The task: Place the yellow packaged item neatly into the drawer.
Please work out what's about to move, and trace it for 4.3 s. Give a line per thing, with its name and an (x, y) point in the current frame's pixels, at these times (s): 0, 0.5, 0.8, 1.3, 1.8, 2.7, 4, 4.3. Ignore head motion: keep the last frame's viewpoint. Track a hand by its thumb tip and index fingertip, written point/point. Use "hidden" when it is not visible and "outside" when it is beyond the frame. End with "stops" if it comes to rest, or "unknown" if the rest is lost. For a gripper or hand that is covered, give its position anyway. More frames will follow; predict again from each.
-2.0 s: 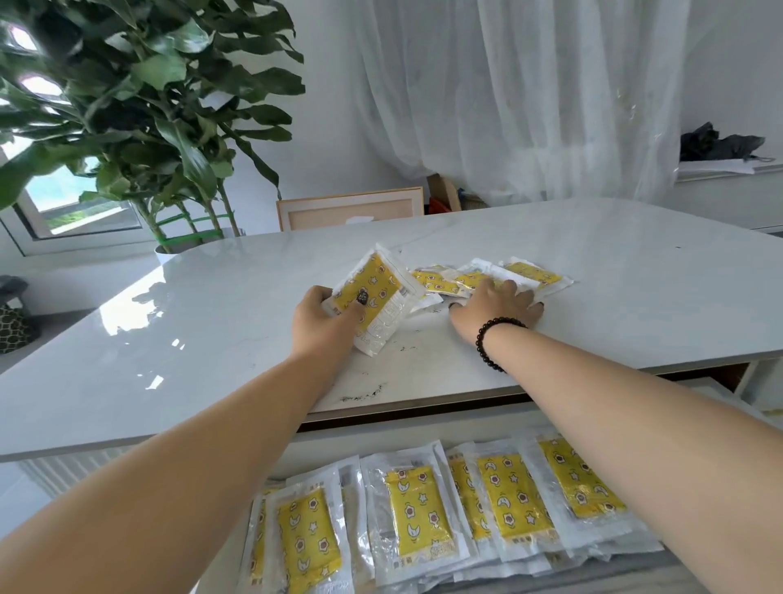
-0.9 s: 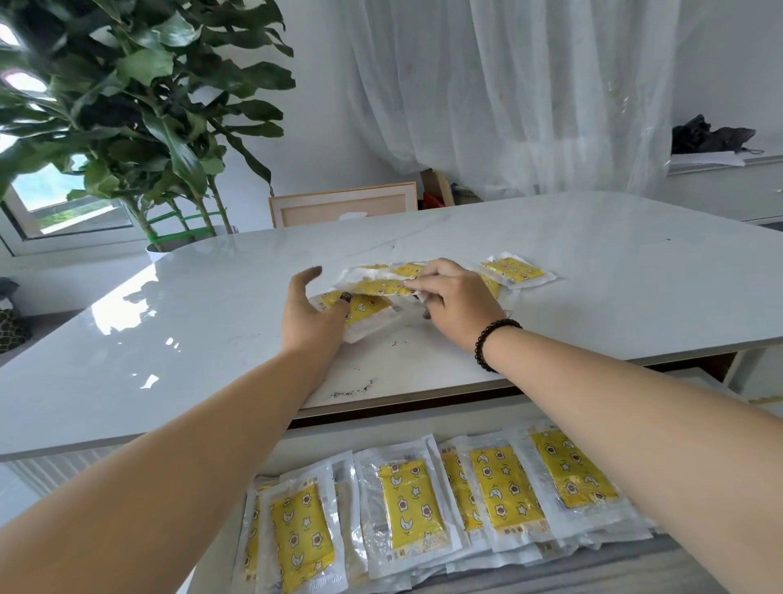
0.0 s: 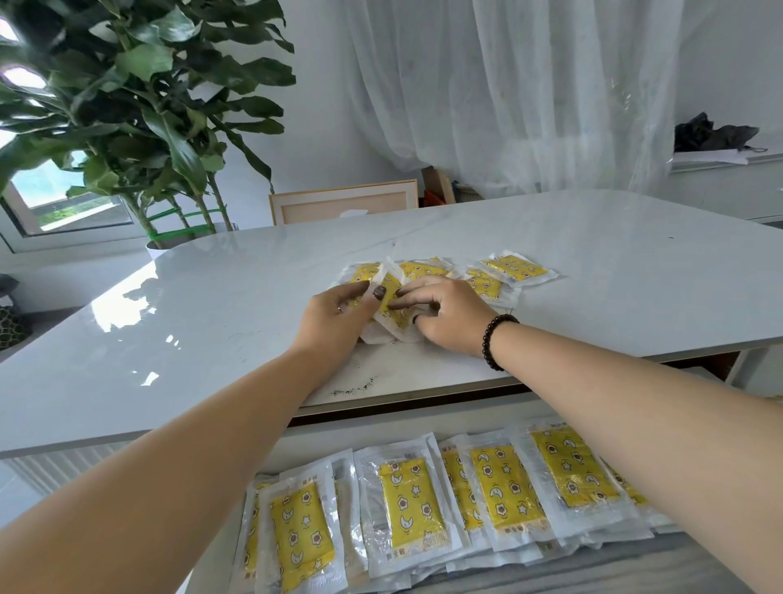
yellow packets in clear wrappers: (374, 321) (380, 304) (390, 302) (393, 317) (380, 306) (346, 298) stops
yellow packet in clear wrapper: (391, 300) (386, 299) (396, 296) (391, 300) (380, 301) (344, 295) stops
bunch of yellow packets: (516, 268) (516, 268) (516, 268) (516, 268) (516, 268) (492, 268) (458, 316) (479, 316)
left hand: (385, 292)/(381, 284) (367, 300)/(364, 254) (382, 304)/(369, 278) (375, 306)/(363, 291) (399, 299)/(358, 282) (373, 282)/(354, 279) (360, 282)/(351, 278) (360, 282)/(351, 279)
right hand: (419, 316)/(390, 306) (406, 308)/(395, 258) (395, 307)/(410, 247) (414, 287)/(421, 269) (386, 265)/(376, 248) (465, 287)/(462, 290) (431, 345)/(460, 317) (480, 339)/(477, 329)

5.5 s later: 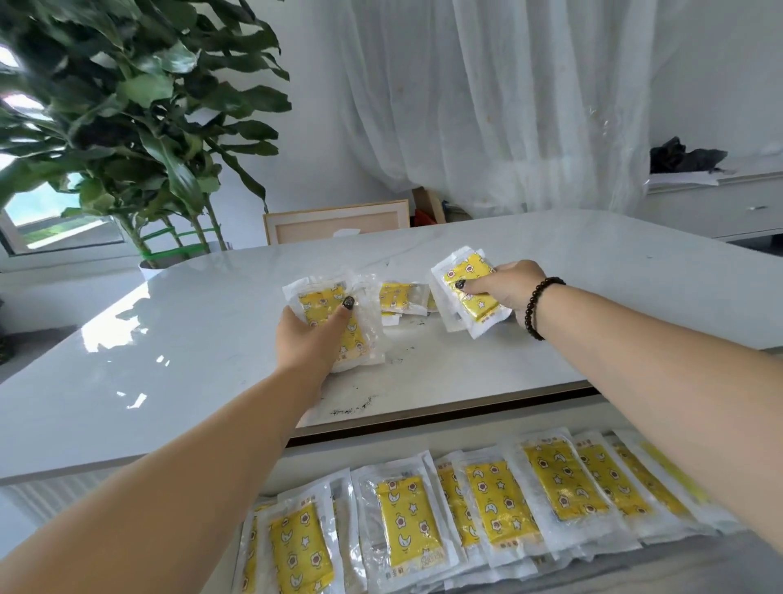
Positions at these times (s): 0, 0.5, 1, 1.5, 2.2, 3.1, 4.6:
yellow packets in clear wrappers: (333, 322) (309, 369) (251, 495) outside (242, 591) (293, 549) (328, 526)
bunch of yellow packets: (471, 289) (390, 300) (409, 410) outside (380, 562) (379, 506) (362, 440)
left hand: (350, 298)/(325, 304) (319, 333)/(357, 326) (280, 391)/(240, 442) (333, 500)/(293, 522) (348, 444)/(257, 506) (363, 411)/(373, 461) (340, 388)/(356, 424)
right hand: (453, 294)/(470, 289) (379, 305)/(387, 298) (394, 380)/(438, 335) (405, 557)/(408, 502) (411, 498)/(422, 486) (324, 541)/(386, 334) (365, 426)/(373, 380)

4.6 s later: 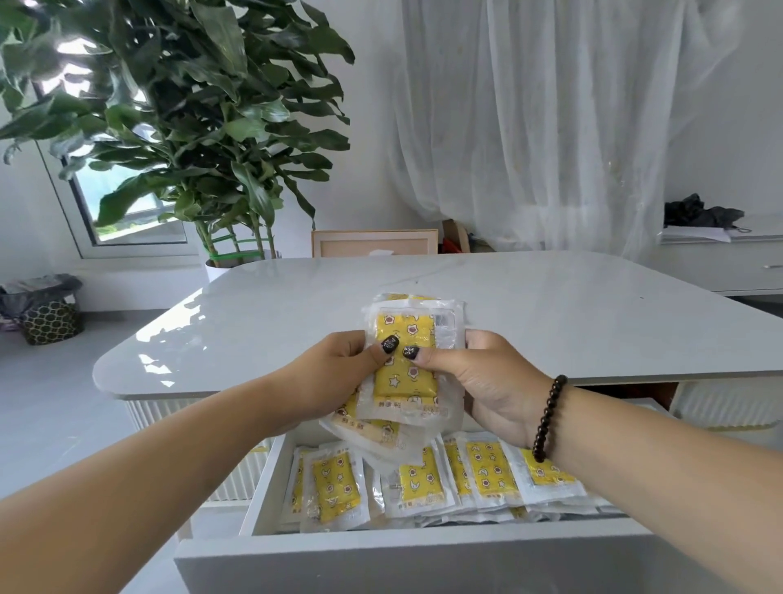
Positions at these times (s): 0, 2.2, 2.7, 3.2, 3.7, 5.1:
yellow packets in clear wrappers: (377, 423) (293, 395) (314, 398) (325, 401) (335, 417) (375, 463)
bunch of yellow packets: (407, 361) (407, 462) (410, 467) (402, 467) stops
left hand: (392, 342)/(397, 370) (297, 385)/(278, 360) (321, 388)/(304, 359) (325, 376)/(305, 366) (325, 389)/(319, 398) (370, 513)/(365, 439)
right hand: (405, 364)/(410, 343) (417, 452)/(426, 445) (409, 452)/(442, 408) (364, 366)/(358, 390) (345, 411)/(345, 408) (399, 449)/(410, 418)

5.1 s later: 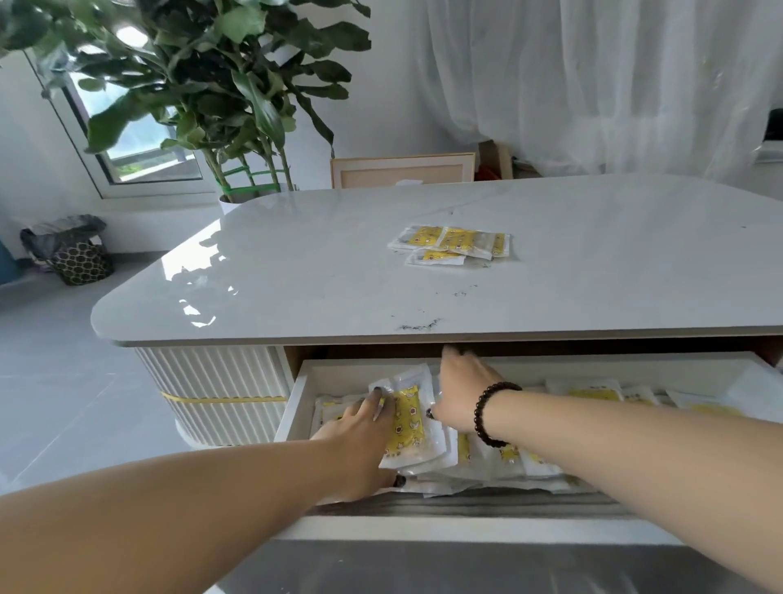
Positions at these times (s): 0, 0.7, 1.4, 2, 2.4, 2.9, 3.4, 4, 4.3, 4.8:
yellow packets in clear wrappers: (406, 420) (421, 427) (410, 428) (381, 428) stops
yellow packet in clear wrapper: (464, 240) (464, 240) (464, 240) (464, 240) (464, 240) (464, 240) (464, 240) (422, 233) (392, 222) (386, 225)
yellow packet in clear wrapper: (499, 245) (499, 245) (499, 245) (499, 245) (499, 245) (499, 245) (499, 245) (499, 245) (451, 249) (449, 237)
left hand: (401, 474)/(394, 392) (408, 499)/(417, 396) (386, 504)/(402, 397) (415, 358)/(421, 358) (396, 284)/(377, 265) (437, 263)/(421, 227) (430, 258)/(430, 237) (417, 242)/(415, 234) (386, 236)/(362, 205) (377, 226)/(374, 232)
right hand: (434, 407)/(447, 371) (441, 466)/(438, 393) (437, 480)/(426, 384) (474, 384)/(464, 350) (514, 293)/(530, 269) (467, 246)/(471, 226) (453, 251)/(445, 240) (435, 262)/(446, 234) (426, 269)/(445, 238) (463, 236)/(457, 240)

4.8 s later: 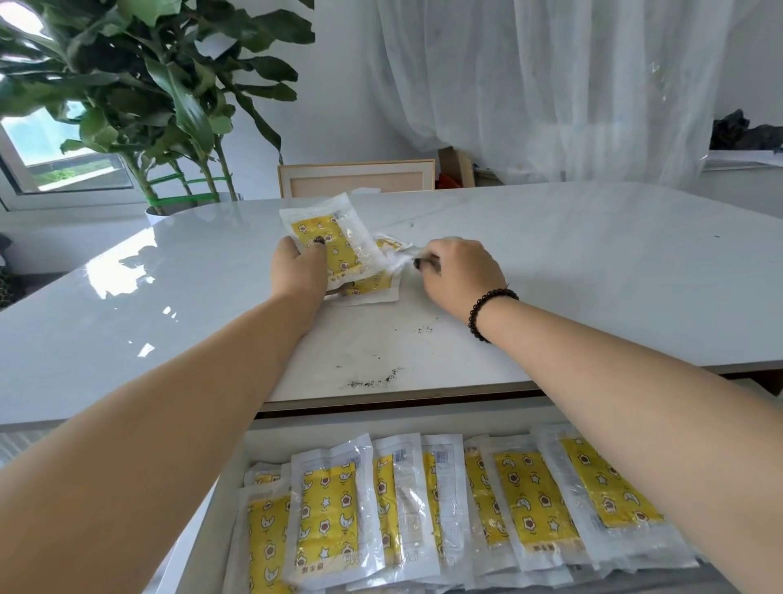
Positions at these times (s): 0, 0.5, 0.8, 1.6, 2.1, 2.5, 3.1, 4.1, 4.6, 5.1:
yellow packet in clear wrapper: (332, 245) (365, 270) (369, 279) (377, 273) (385, 260) (389, 255) (430, 258) (454, 256) (451, 256) (445, 254)
yellow packet in clear wrapper: (410, 256) (416, 246) (434, 260) (382, 247) (383, 245) (386, 251) (429, 255) (453, 253) stops
yellow packet in clear wrapper: (371, 287) hidden hidden hidden hidden hidden (366, 270) (339, 245) (389, 242) (411, 246)
yellow packet in clear wrapper: (379, 253) (379, 253) (379, 253) (379, 253) (379, 253) (379, 253) (379, 253) (379, 253) (393, 249) (404, 246)
left hand: (321, 245)/(317, 253) (342, 255)/(356, 251) (356, 246)/(366, 265) (368, 252)/(353, 232) (376, 260)/(361, 231) (373, 254)/(362, 241) (375, 276)/(352, 270) (327, 256)/(311, 231) (359, 243)/(345, 236) (376, 250)/(359, 260)
right hand: (427, 255)/(420, 259) (454, 243)/(425, 236) (458, 252)/(457, 241) (415, 259)/(415, 266) (420, 245)/(420, 263) (407, 236)/(420, 255) (427, 240)/(451, 243) (456, 235)/(470, 238) stops

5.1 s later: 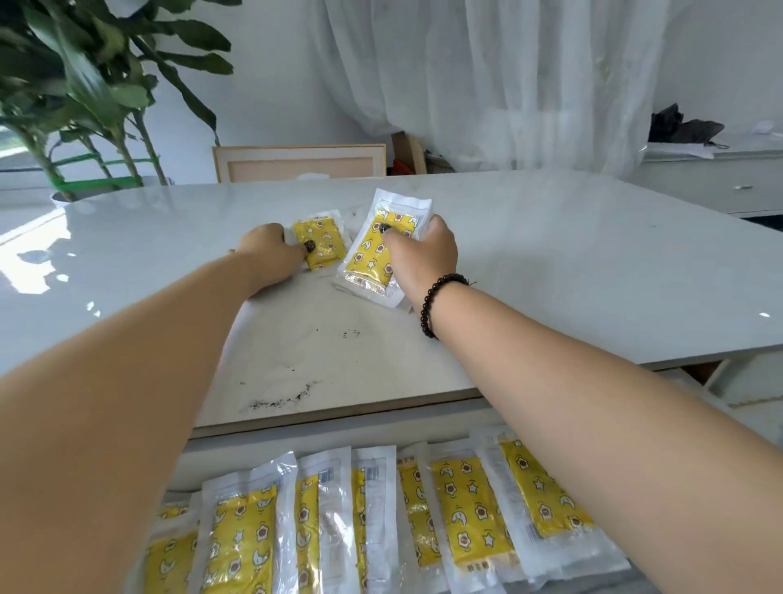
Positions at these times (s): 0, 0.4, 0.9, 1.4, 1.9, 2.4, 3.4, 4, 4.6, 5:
yellow packet in clear wrapper: (382, 247) (382, 254) (386, 256) (389, 377) (440, 563) outside (362, 552) (247, 553) (536, 351) (646, 475)
yellow packet in clear wrapper: (319, 241) (310, 274) (308, 263) (202, 263) (241, 487) (276, 517) (354, 553) (233, 565) (531, 349) (639, 474)
yellow packet in clear wrapper: (330, 239) (306, 293) (295, 278) hidden hidden hidden hidden hidden hidden hidden
left hand: (307, 243)/(288, 254) (300, 264)/(288, 265) (320, 273)/(297, 258) (204, 295)/(187, 257) (196, 530)/(237, 447) outside/(1, 414) (148, 548)/(42, 347) outside outside/(297, 586) outside/(361, 559)
right hand: (388, 228)/(401, 231) (389, 234)/(404, 240) (396, 237)/(412, 232) (400, 339)/(342, 339) (397, 515)/(383, 513) (385, 504)/(368, 513) (353, 509)/(340, 432) (250, 581)/(319, 294) (532, 354)/(589, 283) (632, 477)/(618, 447)

